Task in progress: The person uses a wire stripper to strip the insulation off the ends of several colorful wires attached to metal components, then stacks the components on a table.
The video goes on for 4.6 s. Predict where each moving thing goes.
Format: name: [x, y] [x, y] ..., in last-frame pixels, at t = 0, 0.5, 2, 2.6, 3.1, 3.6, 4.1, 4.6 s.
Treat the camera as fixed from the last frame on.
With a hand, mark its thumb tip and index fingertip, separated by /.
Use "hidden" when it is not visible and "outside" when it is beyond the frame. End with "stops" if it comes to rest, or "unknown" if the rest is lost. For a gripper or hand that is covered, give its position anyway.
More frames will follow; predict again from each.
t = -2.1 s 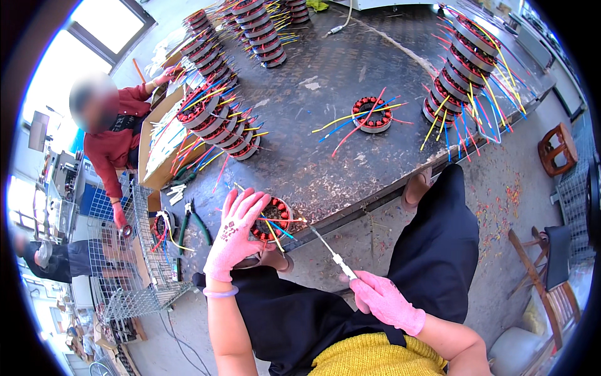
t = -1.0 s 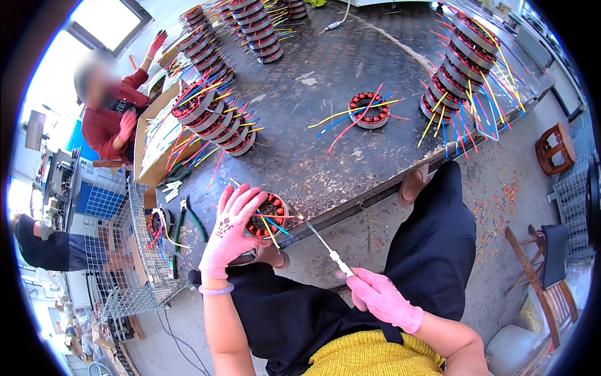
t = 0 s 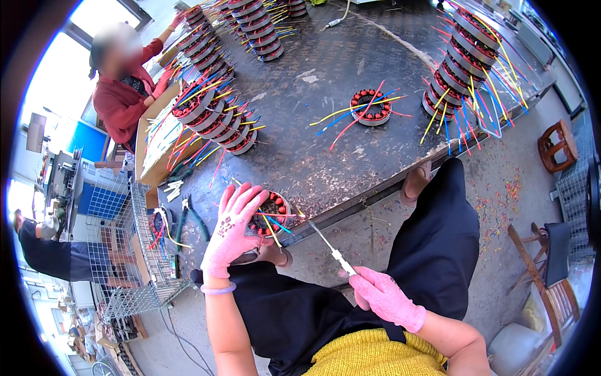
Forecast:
red-wound stator with colored wires: [268, 213] hidden [266, 215] [242, 228] [158, 102] [187, 95] [191, 105] [192, 103]
slim white-handled torch tool: [340, 258] [339, 258] [339, 258] [391, 228] [374, 194] [379, 189] stops
right hand: [354, 278]/[340, 278] [353, 278]/[340, 277] [351, 278]/[339, 275] [400, 250]/[385, 252] [386, 214]/[369, 213] [390, 210]/[374, 212] [389, 208]/[373, 205] [389, 209]/[372, 204]

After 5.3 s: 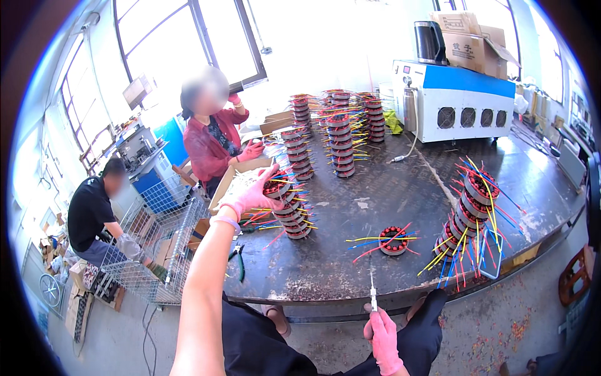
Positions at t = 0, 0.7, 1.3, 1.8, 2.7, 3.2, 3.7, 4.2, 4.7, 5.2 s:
left hand: [280, 208]/[276, 164] [279, 208]/[276, 165] [281, 201]/[276, 163] [283, 202]/[278, 164] [278, 199]/[271, 163] [280, 203]/[276, 163] [279, 203]/[274, 162] [151, 267]/[167, 231] outside outside
right hand: [374, 313]/[365, 307] [374, 314]/[365, 308] [377, 313]/[366, 308] [377, 312]/[367, 306] [377, 310]/[368, 305] [377, 309]/[368, 304] [378, 310]/[368, 304] [377, 309]/[368, 303] [380, 307]/[370, 302] [383, 304]/[373, 300]

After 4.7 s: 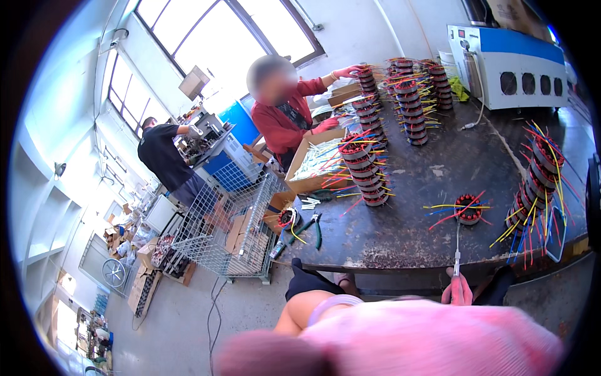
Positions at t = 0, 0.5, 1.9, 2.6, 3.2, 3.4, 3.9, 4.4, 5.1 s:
slim white-handled torch tool: [457, 261] [459, 260] [480, 260] [467, 255] [466, 256] [468, 255] [464, 260] [442, 290] [434, 293]
red-wound stator with colored wires: [467, 210] [467, 210] [474, 207] [383, 241] stops
left hand: outside outside [474, 231]/[468, 188] [390, 262]/[382, 221] [412, 316]/[409, 303] [425, 343]/[426, 329] [400, 341]/[403, 322] [385, 265]/[386, 227] [399, 252]/[390, 227]
right hand: [456, 277]/[447, 271] [459, 275]/[450, 269] [481, 277]/[468, 271] [468, 271]/[457, 266] [466, 272]/[455, 267] [467, 272]/[458, 266] [466, 277]/[456, 271] [443, 305]/[434, 303] [432, 309]/[426, 308]

